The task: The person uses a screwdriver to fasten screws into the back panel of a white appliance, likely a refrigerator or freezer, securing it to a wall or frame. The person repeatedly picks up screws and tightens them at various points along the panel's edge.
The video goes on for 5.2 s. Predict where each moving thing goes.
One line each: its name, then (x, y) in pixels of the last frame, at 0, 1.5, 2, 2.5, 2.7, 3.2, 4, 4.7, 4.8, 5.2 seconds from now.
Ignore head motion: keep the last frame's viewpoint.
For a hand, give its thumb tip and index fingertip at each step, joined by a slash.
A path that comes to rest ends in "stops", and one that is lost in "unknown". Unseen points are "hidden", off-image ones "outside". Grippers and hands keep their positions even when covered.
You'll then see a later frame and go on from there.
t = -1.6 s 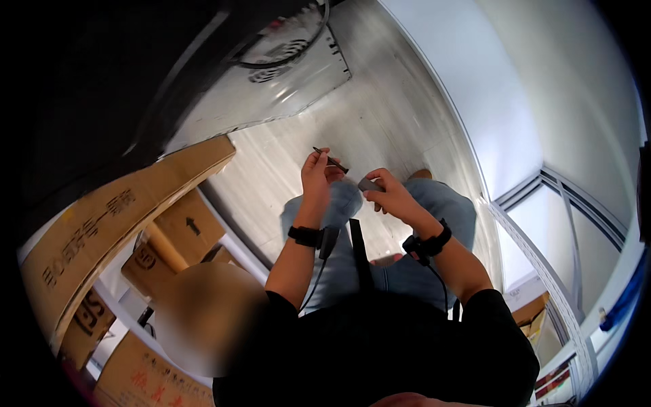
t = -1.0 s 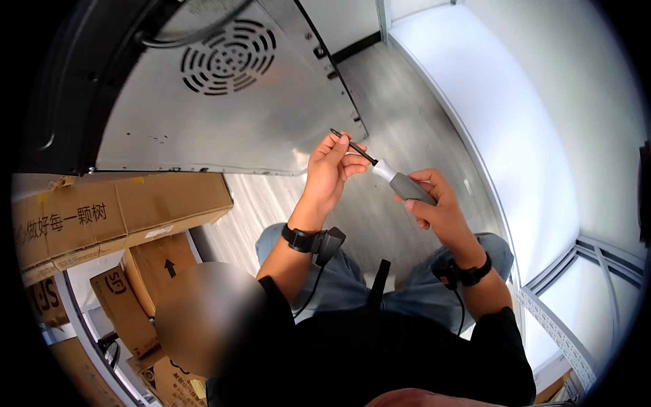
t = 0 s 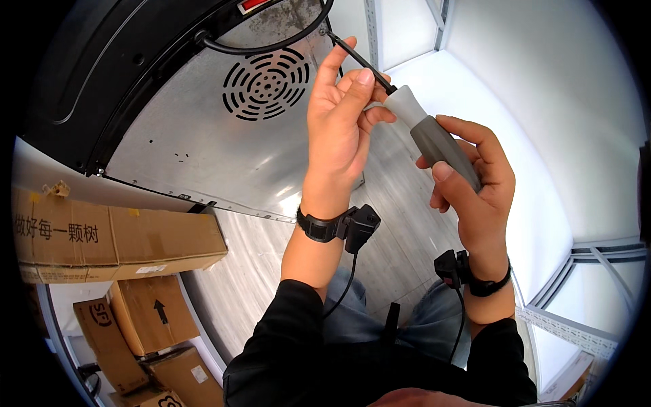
gray-handled screwdriver: (410, 112) (410, 105) (393, 117) (385, 126) (384, 121) (375, 125) (364, 127) stops
left hand: (366, 70)/(352, 45) (386, 79)/(397, 70) (381, 95)/(389, 80) (378, 95)/(386, 73) (380, 104)/(384, 86) (367, 91)/(363, 69) (367, 111)/(348, 60) (364, 112)/(352, 65) (367, 113)/(354, 67) (349, 95)/(343, 60)
right hand: (438, 165)/(440, 124) (435, 162)/(451, 89) (405, 172)/(412, 122) (414, 154)/(402, 125) (393, 161)/(403, 120) (384, 171)/(391, 128) (383, 164)/(363, 147) (379, 163)/(362, 146) (375, 165)/(362, 145) (376, 167)/(356, 154)

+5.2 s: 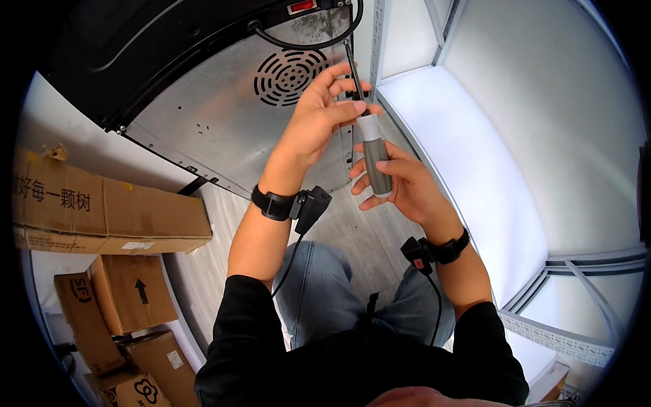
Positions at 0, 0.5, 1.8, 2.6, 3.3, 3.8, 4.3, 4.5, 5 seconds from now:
gray-handled screwdriver: (368, 125) (376, 124) (505, 222) (502, 243) (514, 226) (557, 320) (521, 289) (520, 284) (521, 279)
small metal screw: (346, 42) (337, 45) (522, 189) (555, 274) (563, 358) stops
left hand: (362, 98)/(358, 69) (340, 45)/(364, 53) (491, 180)/(490, 184) (507, 203)/(507, 201) (512, 201)/(510, 200) (570, 267)/(569, 242) (528, 199)/(527, 167) (526, 197)/(524, 165) (526, 190)/(513, 152)
right hand: (378, 161)/(359, 149) (364, 171)/(383, 141) (511, 236)/(505, 234) (502, 252)/(499, 251) (513, 247)/(511, 238) (549, 360)/(546, 336) (527, 339)/(514, 316) (529, 331)/(513, 310) (539, 327)/(516, 307)

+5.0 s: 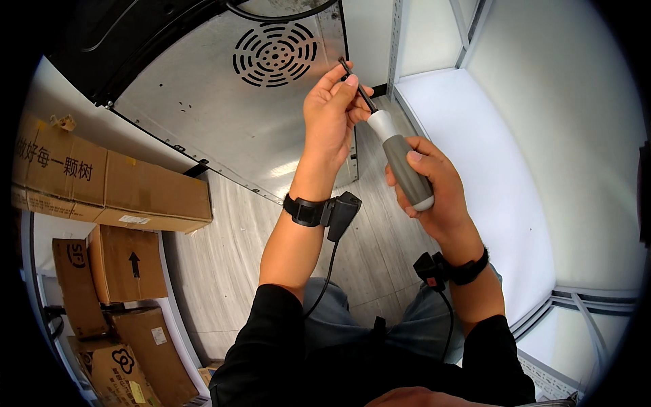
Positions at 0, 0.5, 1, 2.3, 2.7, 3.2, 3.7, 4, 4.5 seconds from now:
gray-handled screwdriver: (386, 130) (385, 129) (370, 134) (357, 137) (364, 136) stops
left hand: (352, 76)/(351, 66) (354, 74)/(355, 66) (359, 83)/(354, 70) (373, 123)/(352, 80) (375, 122)/(340, 74) (373, 116)/(341, 72) (372, 119)/(341, 73) (371, 118)/(344, 72) (369, 125)/(340, 73)
right hand: (414, 152)/(393, 150) (401, 155)/(394, 148) (376, 172)/(362, 154) (356, 173)/(354, 152) (360, 174)/(354, 166) (373, 166)/(354, 164) (351, 178)/(361, 165) (363, 175)/(346, 165) (350, 178)/(361, 167)

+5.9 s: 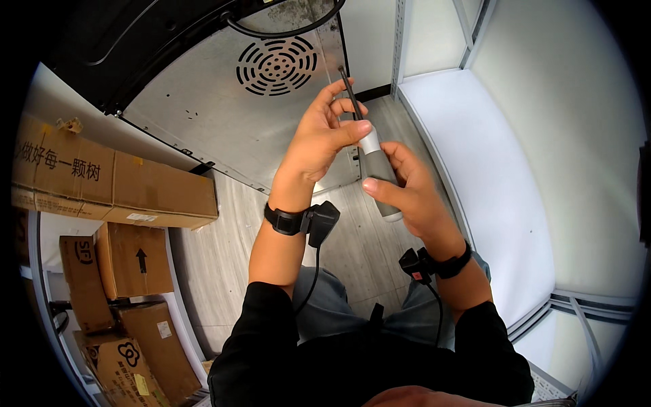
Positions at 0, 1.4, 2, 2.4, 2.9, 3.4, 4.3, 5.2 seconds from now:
gray-handled screwdriver: (369, 143) (375, 153) (361, 154) (369, 157) (366, 158) stops
small metal screw: (340, 68) (347, 75) (349, 79) (354, 81) (349, 78) (348, 81) (345, 75) (344, 75)
left hand: (365, 126)/(352, 86) (377, 127)/(380, 112) (364, 128)/(369, 124) (372, 144)/(372, 130) (361, 146)/(372, 123) (361, 148)/(370, 128) (360, 115)/(359, 94) (360, 112)/(356, 89)
right hand: (368, 179)/(369, 148) (371, 176)/(381, 172) (372, 178)/(362, 174) (359, 182)/(376, 170) (371, 179)/(371, 170) (355, 183)/(366, 174) (375, 183)/(374, 185) (379, 180)/(375, 183)

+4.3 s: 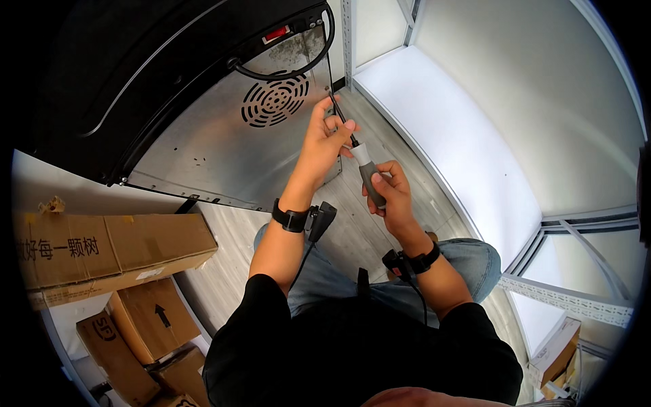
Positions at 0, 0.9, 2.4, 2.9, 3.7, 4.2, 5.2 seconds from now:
left hand: (351, 120)/(342, 101) (350, 118)/(338, 97) (367, 134)/(335, 99) (368, 145)/(335, 99) (362, 145)/(336, 99) stops
right hand: (376, 172)/(374, 173) (379, 169)/(375, 172) (373, 172)/(369, 162) (363, 176)/(364, 163) (367, 172)/(363, 164) (373, 169)/(359, 165) (371, 169)/(361, 159)

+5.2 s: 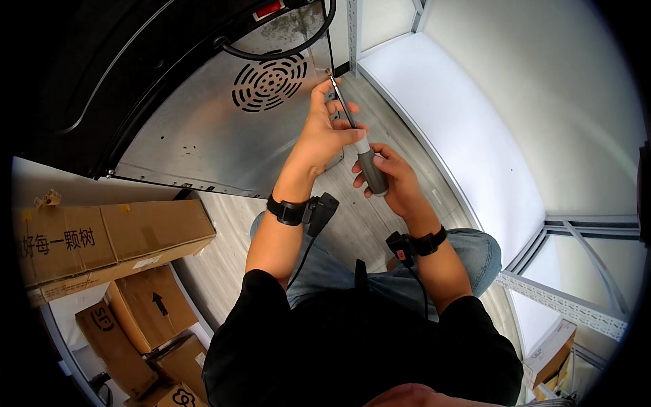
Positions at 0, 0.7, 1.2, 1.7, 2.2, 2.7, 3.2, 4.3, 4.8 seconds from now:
gray-handled screwdriver: (361, 142) (360, 147) (420, 157) (503, 190) (501, 200) (500, 203) (481, 166) (341, 162) (337, 157)
small metal screw: (329, 71) (321, 81) (381, 106) (484, 147) (515, 164) (509, 191) stops
left hand: (365, 132)/(340, 84) (323, 80)/(339, 85) (366, 107)/(374, 107) (463, 151)/(464, 151) (496, 166)/(496, 164) (492, 167)/(494, 162) (452, 140)/(452, 137) (306, 106)/(312, 100) (303, 100)/(311, 99)
right hand: (375, 157)/(364, 147) (379, 166)/(370, 154) (438, 174)/(431, 166) (507, 201)/(502, 198) (499, 208)/(499, 203) (498, 210)/(498, 205) (490, 181)/(481, 171) (359, 185)/(347, 169) (359, 180)/(343, 166)

